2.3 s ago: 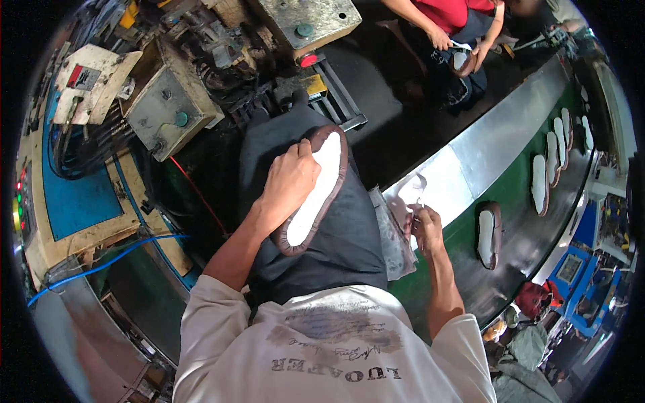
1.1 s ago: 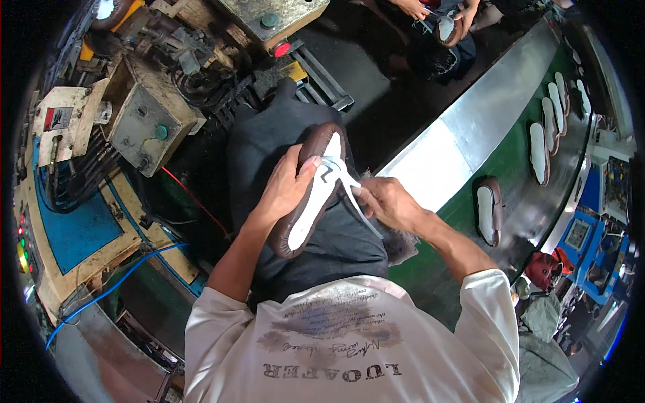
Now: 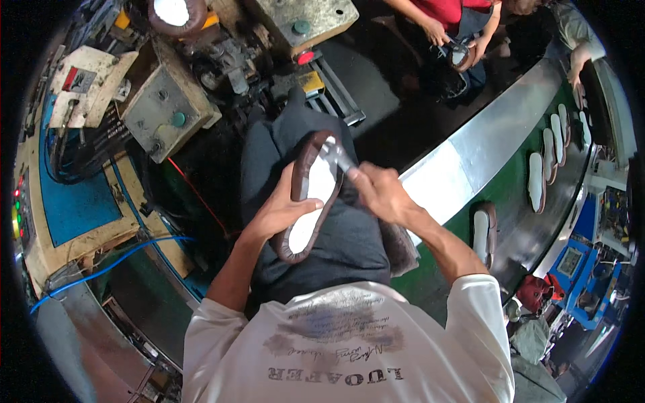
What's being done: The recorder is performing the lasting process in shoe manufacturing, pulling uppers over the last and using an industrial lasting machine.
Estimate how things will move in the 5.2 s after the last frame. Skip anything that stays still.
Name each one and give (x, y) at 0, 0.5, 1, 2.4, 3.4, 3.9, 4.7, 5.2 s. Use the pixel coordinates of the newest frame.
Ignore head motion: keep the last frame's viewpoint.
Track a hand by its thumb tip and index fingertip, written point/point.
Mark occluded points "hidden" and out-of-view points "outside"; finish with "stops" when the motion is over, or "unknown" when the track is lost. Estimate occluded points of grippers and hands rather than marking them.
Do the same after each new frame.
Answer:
dark brown shoe with white insole: (309, 196) (280, 206) (175, 293) (157, 321) stops
dark brown shoe with white insole: (176, 13) (176, 13) (176, 13) (146, 104) (131, 300) (135, 294) (141, 283) (141, 283)
metal lasting pliers: (346, 164) (327, 173) (331, 187) (341, 166) (400, 195) (423, 210) stops
dark brown shoe with white insole: (484, 234) (484, 234) (484, 234) (484, 234) (484, 234) (473, 236) (397, 168) (291, 206)
left hand: (319, 205)/(302, 161) (295, 207)/(275, 167) (177, 294)/(155, 289) (120, 123)/(172, 80) (155, 289)/(149, 285) (192, 201)/(191, 188) (373, 165)/(368, 142) (288, 213)/(288, 178)
right hand: (348, 176)/(362, 181) (358, 184)/(362, 173) (356, 185)/(356, 178) (345, 178)/(344, 188) (395, 194)/(403, 186) (461, 248)/(485, 235) (400, 171)/(392, 155) (329, 188)/(322, 184)

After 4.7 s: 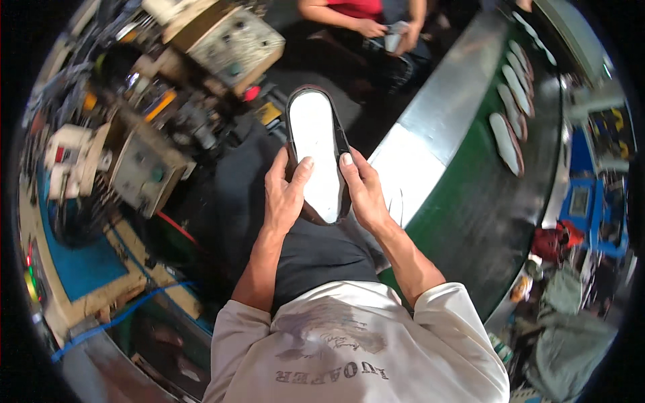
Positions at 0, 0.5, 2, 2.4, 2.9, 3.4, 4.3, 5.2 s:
dark brown shoe with white insole: (317, 154) (234, 219) (231, 222) (234, 216) (258, 208) (270, 211) (156, 134) (132, 83)
left hand: (311, 162)/(306, 145) (256, 227)/(252, 197) (232, 193)/(225, 174) (223, 198)/(227, 172) (235, 185)/(244, 165) (260, 183)/(254, 170) (207, 199)/(206, 168) (230, 193)/(226, 183)
right hand: (342, 161)/(338, 150) (285, 196)/(285, 196) (243, 210)/(245, 165) (255, 207)/(242, 156) (260, 189)/(252, 156) (267, 186)/(272, 158) (229, 196)/(189, 163) (151, 121)/(129, 100)

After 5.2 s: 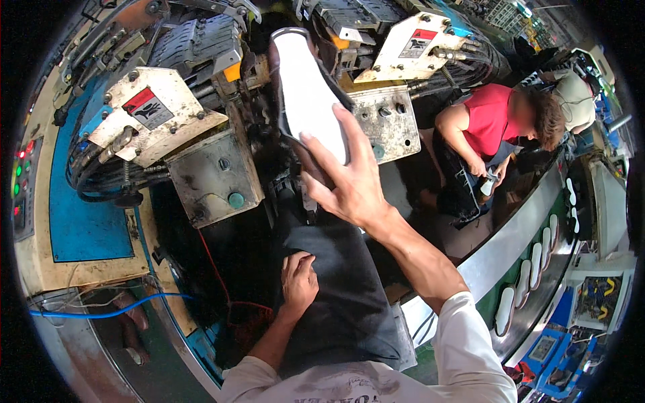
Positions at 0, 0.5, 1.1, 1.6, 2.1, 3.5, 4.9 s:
dark brown shoe with white insole: (310, 109) (311, 116) (300, 108) (291, 72) (279, 35) hidden hidden
light brown shoe with white insole: (505, 310) (505, 310) (505, 310) (505, 310) hidden (503, 314) (366, 337)
left hand: (311, 268)/(314, 258) (307, 269)/(310, 258) (308, 268)/(311, 259) (307, 268)/(311, 260) (303, 264)/(308, 256) (211, 275)/(218, 272) (344, 339)/(346, 304)
right hand: (310, 178)/(305, 135) (321, 195)/(328, 165) (308, 186)/(305, 134) (287, 128)/(279, 81) (275, 78)/(271, 37) (487, 322)/(505, 312) (383, 326)/(374, 310)

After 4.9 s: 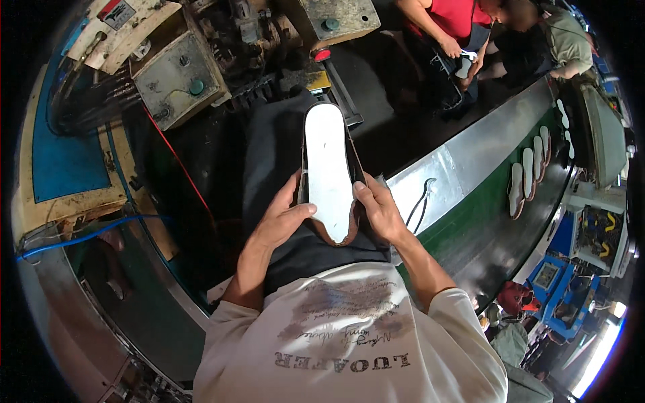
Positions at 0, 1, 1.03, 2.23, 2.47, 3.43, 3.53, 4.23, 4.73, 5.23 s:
light brown shoe with white insole: (329, 173) (378, 149) (380, 150) (388, 142) (399, 137) (367, 165) (367, 165) (355, 161) (350, 162) (352, 150)
left hand: (316, 207)/(314, 169) (322, 149)/(317, 117) (320, 147)/(315, 117) (304, 144)/(308, 116) (309, 145)/(318, 116) (335, 138)/(327, 122) (336, 143)/(326, 125) (334, 203)/(326, 170) (305, 115)/(306, 110) (286, 97)/(293, 97)
right hand: (359, 185)/(348, 172) (317, 171)/(331, 119) (317, 169)/(331, 119) (336, 173)/(341, 117) (335, 174)/(333, 106) (342, 145)/(344, 115) (342, 151)/(348, 121) (356, 232)/(353, 182) (358, 232)/(339, 207) (364, 222)/(351, 194)

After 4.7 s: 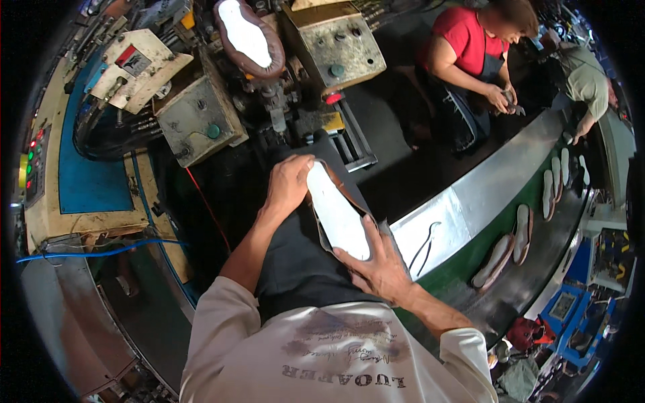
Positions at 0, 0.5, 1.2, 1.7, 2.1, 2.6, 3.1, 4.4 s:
dark brown shoe with white insole: (249, 36) (249, 36) (200, 123) (247, 211) (260, 202) (273, 174) (261, 168) (134, 274)
light brown shoe with white insole: (340, 217) (346, 205) (239, 6) (216, 24) (214, 7) outside (209, 9) (209, 9)
left hand: (310, 163)/(311, 158) (292, 146)/(300, 144) (167, 145)/(218, 123) (221, 211)/(256, 203) (239, 200)/(270, 194) (254, 176)/(281, 174) (252, 176)/(268, 164) (169, 279)/(155, 272)
right hand: (356, 275)/(336, 252) (361, 266)/(347, 241) (276, 83)/(250, 45) (252, 88)/(228, 57) (238, 58)/(217, 29) (215, 20)/outside (248, 59)/(250, 32) (329, 227)/(322, 221)

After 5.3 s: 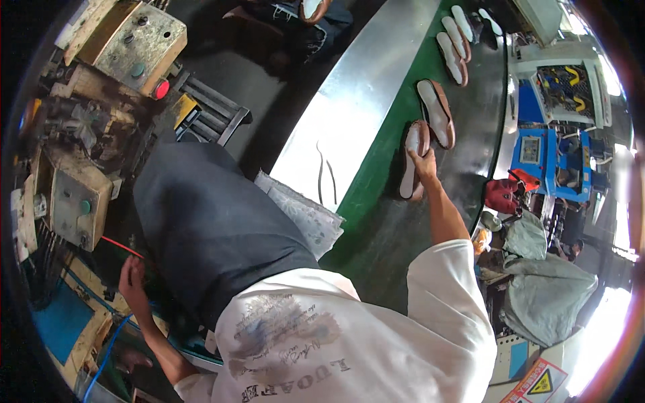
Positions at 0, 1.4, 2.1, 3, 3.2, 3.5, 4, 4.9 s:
light brown shoe with white insole: (43, 131) (43, 131) (43, 131) (43, 131) (43, 131) (43, 131) (41, 220) (92, 238)
light brown shoe with white insole: (414, 161) (80, 321) (115, 263) (116, 268) (112, 259) (77, 204) hidden hidden
left hand: (133, 265)/(131, 256) (147, 199)/(145, 176) (170, 197)/(164, 173) (147, 189)/(147, 178) (146, 188)/(149, 178) (49, 158)/(54, 150) (44, 246)/(49, 207) (77, 261)/(102, 224)
right hand: (409, 150)/(424, 150) (157, 215)/(156, 170) (189, 172)/(185, 164) (238, 249)/(203, 242) (236, 246)/(202, 241) (218, 217)/(184, 195) (63, 149)/(36, 142) unknown

